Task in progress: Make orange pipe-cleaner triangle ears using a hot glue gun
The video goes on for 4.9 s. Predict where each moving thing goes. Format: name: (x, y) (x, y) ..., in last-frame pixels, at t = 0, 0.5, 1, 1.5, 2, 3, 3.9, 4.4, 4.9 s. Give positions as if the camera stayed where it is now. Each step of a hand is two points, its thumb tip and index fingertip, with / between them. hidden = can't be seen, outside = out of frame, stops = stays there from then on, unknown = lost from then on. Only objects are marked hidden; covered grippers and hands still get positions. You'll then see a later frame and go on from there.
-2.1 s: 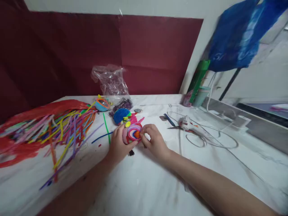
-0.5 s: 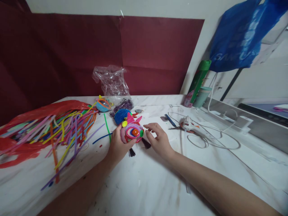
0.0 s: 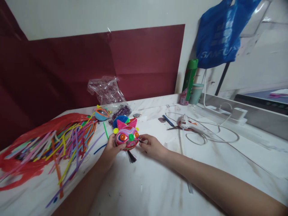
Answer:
pink pipe-cleaner tiger head: (127, 136) (129, 138) (128, 138) (129, 138) (126, 136) (132, 141) (141, 132) (138, 133) (135, 138)
left hand: (126, 143)/(119, 134) (123, 141)/(123, 135) (123, 140)/(122, 136) (122, 139)/(123, 137) (128, 147)/(122, 134) (127, 154)/(126, 135) (134, 154)/(136, 151) (138, 160)/(138, 167) (130, 149)/(125, 149)
right hand: (141, 144)/(136, 140) (143, 144)/(140, 143) (143, 145)/(138, 144) (142, 144)/(138, 143) (140, 140)/(138, 139) (138, 151)/(136, 132) (158, 132)/(138, 131) (145, 131)/(139, 128) (140, 142)/(138, 134)

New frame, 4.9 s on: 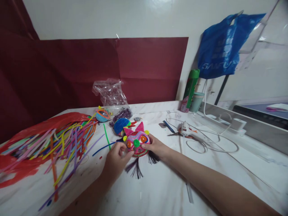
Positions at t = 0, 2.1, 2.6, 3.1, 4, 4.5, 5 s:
pink pipe-cleaner tiger head: (137, 142) (148, 131) (147, 130) (145, 133) (145, 114) (145, 107) (148, 109)
right hand: (142, 146)/(140, 137) (148, 136)/(147, 129) (148, 138)/(148, 129) (147, 139)/(146, 129) unknown

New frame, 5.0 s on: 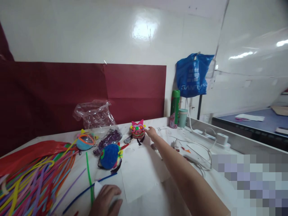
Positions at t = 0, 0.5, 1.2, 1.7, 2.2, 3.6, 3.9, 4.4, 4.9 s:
smartphone: (252, 180) (252, 180) (252, 180) (252, 180) (252, 180) (235, 166) (160, 153) (131, 191) (132, 192)
small white paper scrap: (98, 189) (109, 194) (128, 201) (137, 184) (127, 209) stops
left hand: (118, 199)/(121, 196) (108, 189)/(105, 180) (132, 207)/(124, 179) unknown
right hand: (144, 127)/(144, 127) (140, 194)/(140, 199) outside/(132, 189) (142, 196)/(138, 176) (143, 198)/(140, 180) (232, 166)/(235, 159) (167, 166)/(166, 147) (141, 207)/(135, 178) (140, 206)/(137, 176)

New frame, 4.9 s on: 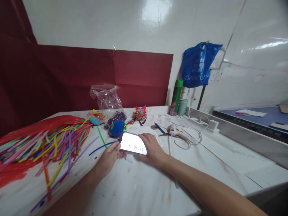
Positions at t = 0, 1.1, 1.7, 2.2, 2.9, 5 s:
smartphone: (134, 144) (137, 146) (133, 146) (129, 148) (140, 133) hidden
left hand: (123, 144)/(125, 144) (124, 146)/(124, 142) (119, 143)/(119, 140) (114, 140)/(115, 140) (118, 143)/(118, 140) (124, 153)/(125, 152)
right hand: (138, 154)/(138, 136) (150, 137)/(147, 137) (146, 149)/(147, 146) (144, 148)/(144, 149) (149, 136)/(151, 137) unknown

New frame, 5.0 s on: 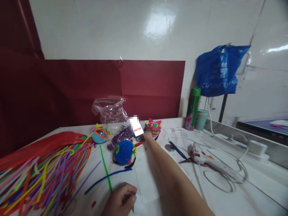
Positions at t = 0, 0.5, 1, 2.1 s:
left hand: (134, 198)/(137, 195) (135, 196)/(137, 194) (136, 195)/(137, 195) outside

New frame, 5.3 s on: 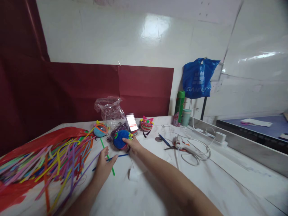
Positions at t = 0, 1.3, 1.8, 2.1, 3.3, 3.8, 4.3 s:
blue pipe-cleaner tiger head with red ears: (122, 140) (132, 155) (132, 157) (129, 158) (133, 157) (132, 158) (131, 161)
left hand: (116, 154)/(109, 147) (118, 157)/(124, 151) (124, 160)/(120, 152) (123, 159)/(120, 149) (129, 162)/(124, 153) (129, 164)/(122, 153) (126, 165)/(124, 157)
right hand: (122, 138)/(125, 134) (136, 166)/(139, 147) (136, 171)/(138, 150) (138, 163)/(142, 147) (138, 165)/(137, 149) (139, 164)/(137, 151) (137, 167)/(134, 154)

